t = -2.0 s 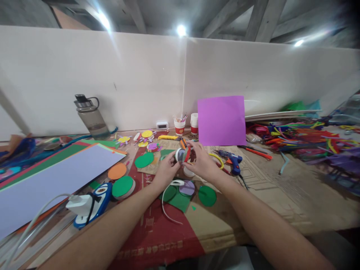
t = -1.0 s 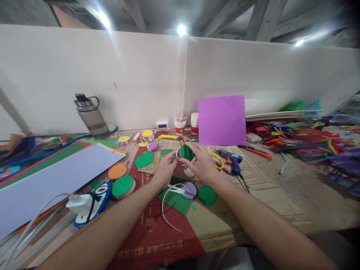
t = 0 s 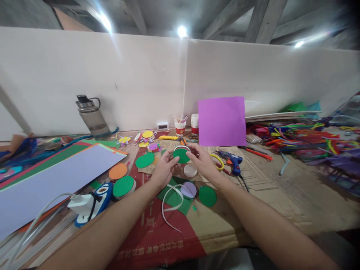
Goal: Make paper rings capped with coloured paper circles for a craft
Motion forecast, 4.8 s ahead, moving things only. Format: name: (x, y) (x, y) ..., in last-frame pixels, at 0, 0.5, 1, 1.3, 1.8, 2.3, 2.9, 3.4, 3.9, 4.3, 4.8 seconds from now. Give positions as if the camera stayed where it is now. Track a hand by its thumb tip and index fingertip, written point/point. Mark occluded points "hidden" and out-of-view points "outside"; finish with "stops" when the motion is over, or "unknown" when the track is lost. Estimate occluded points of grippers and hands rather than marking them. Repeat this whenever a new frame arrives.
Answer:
red paper ring with green circle cap: (182, 156) (182, 156) (182, 157) (180, 158) (181, 159) (179, 158) (170, 152) (165, 145) (166, 150) (175, 154) (184, 156)
white paper ring with lilac circle cap: (181, 149) (181, 148) (181, 150) (180, 151) (180, 152) hidden hidden hidden hidden hidden (176, 156)
curled white paper strip: (163, 202) (163, 202) (163, 202) (163, 202) (163, 202) (163, 202) (163, 202) (161, 186) (188, 222) (191, 258) (191, 258)
left hand: (182, 157)/(178, 151) (181, 156)/(179, 153) (186, 162)/(182, 155) (184, 161)/(180, 155) (183, 159)/(180, 156) (182, 158)/(178, 155) (172, 151)/(169, 150) (168, 145)/(163, 144) (170, 149)/(164, 146) (178, 153)/(175, 146) (177, 151)/(184, 147)
right hand: (186, 153)/(185, 148) (186, 153)/(185, 154) (185, 155)/(186, 157) (184, 156)/(184, 155) (184, 156)/(185, 157) (188, 151)/(187, 152) (170, 191)/(173, 180) (178, 173)/(179, 177) (175, 227)/(175, 224) (179, 165)/(180, 157) (182, 164)/(182, 146)

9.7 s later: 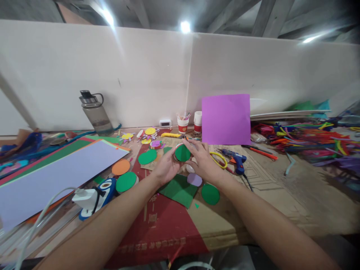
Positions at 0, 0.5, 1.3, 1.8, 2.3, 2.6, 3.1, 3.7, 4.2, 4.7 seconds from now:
left hand: (178, 146)/(187, 143) (178, 146)/(189, 144) (178, 147)/(189, 145) (174, 145)/(185, 147) (178, 145)/(188, 146) (183, 149)/(186, 147) (178, 150)/(182, 147) (183, 151)/(186, 147) (182, 150)/(186, 148) (179, 148)/(183, 150)
right hand: (186, 161)/(182, 140) (186, 164)/(180, 143) (191, 165)/(176, 148) (187, 155)/(185, 140) (187, 160)/(181, 146) (188, 159)/(181, 147) (190, 151)/(188, 147) (192, 149)/(191, 148) (192, 148)/(190, 147) (190, 151)/(188, 149)

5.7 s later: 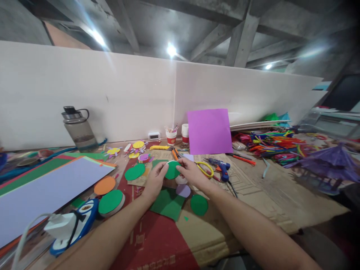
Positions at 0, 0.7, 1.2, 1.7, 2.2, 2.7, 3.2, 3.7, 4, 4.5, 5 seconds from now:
red paper ring with green circle cap: (172, 170) (171, 171) (172, 168) (175, 165) (178, 158) (175, 161) (182, 165) (174, 178) (169, 179) (167, 190) (167, 190)
white paper ring with lilac circle cap: hidden hidden (167, 172) (170, 163) (160, 164) (157, 162) (160, 165) (159, 163) (156, 163) (158, 160) (162, 160)
left hand: (170, 164)/(172, 166) (169, 165)/(171, 168) (165, 160)/(171, 162) (170, 161)/(176, 160) (152, 155)/(164, 160) (152, 157)/(160, 155) (154, 155)/(164, 158) (154, 156)/(163, 155) (150, 156)/(160, 155) (151, 154)/(160, 150) (157, 155)/(160, 153)
right hand: (176, 167)/(175, 166) (175, 168)/(173, 166) (176, 166)/(175, 166) (170, 177)/(172, 154) (183, 154)/(179, 160) (175, 171)/(174, 157) (180, 172)/(178, 157) (173, 188)/(168, 169) (168, 190)/(166, 169) (176, 166)/(175, 162) (184, 157)/(182, 157)

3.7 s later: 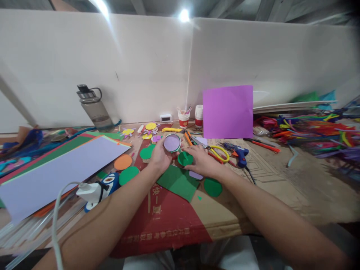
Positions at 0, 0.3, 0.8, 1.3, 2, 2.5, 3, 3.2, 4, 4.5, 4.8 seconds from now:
red paper ring with green circle cap: (186, 159) (181, 160) (179, 169) (179, 169) (179, 169) (189, 141) (187, 146) (187, 146) (196, 137) (197, 138) (194, 140)
white paper ring with lilac circle cap: (172, 143) (168, 143) (170, 141) (175, 141) (168, 139) (177, 143) (181, 145) (181, 145) (182, 147) (178, 147) (177, 146)
left hand: (167, 136)/(176, 136) (162, 136)/(172, 135) (163, 135)/(172, 131) (169, 135)/(172, 133) (162, 135)/(168, 131) (172, 137)/(179, 133) (183, 144)/(189, 139) (184, 144)/(189, 139) (177, 139)/(187, 141) (173, 141)/(178, 138) (177, 145)/(178, 138)
right hand: (185, 168)/(180, 150) (181, 170)/(178, 150) (189, 147)/(187, 144) (198, 138)/(196, 139) (178, 184)/(172, 161) (188, 151)/(188, 133) (184, 156)/(188, 137) (184, 157)/(187, 137) (196, 140)/(194, 134) (203, 136)/(199, 138) (199, 141)/(195, 140)

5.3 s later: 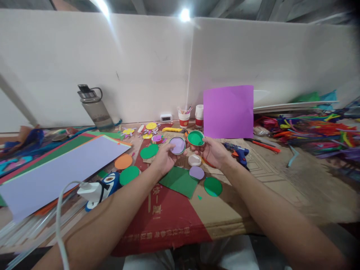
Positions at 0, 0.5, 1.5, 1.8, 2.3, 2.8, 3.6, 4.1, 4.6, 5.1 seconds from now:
red paper ring with green circle cap: (196, 139) (195, 139) (191, 139) (184, 144) (188, 146) (188, 146) (189, 142) (188, 149) (187, 148) (171, 138)
left hand: (177, 145)/(178, 136) (180, 145)/(177, 135) (177, 138)/(179, 134) (182, 143)/(182, 134) (184, 145)/(187, 138) (181, 144)/(186, 141) (179, 140)/(185, 140) (190, 150)/(191, 142) (188, 147)/(188, 142) (170, 134)/(168, 133)
right hand: (201, 140)/(196, 139) (201, 139)/(197, 139) (195, 138)/(193, 141) (186, 153)/(184, 144) (184, 155)/(185, 135) (184, 157)/(186, 137) (186, 152)/(189, 133) (184, 158)/(186, 139) (191, 144)/(192, 145) (175, 191)/(174, 162)

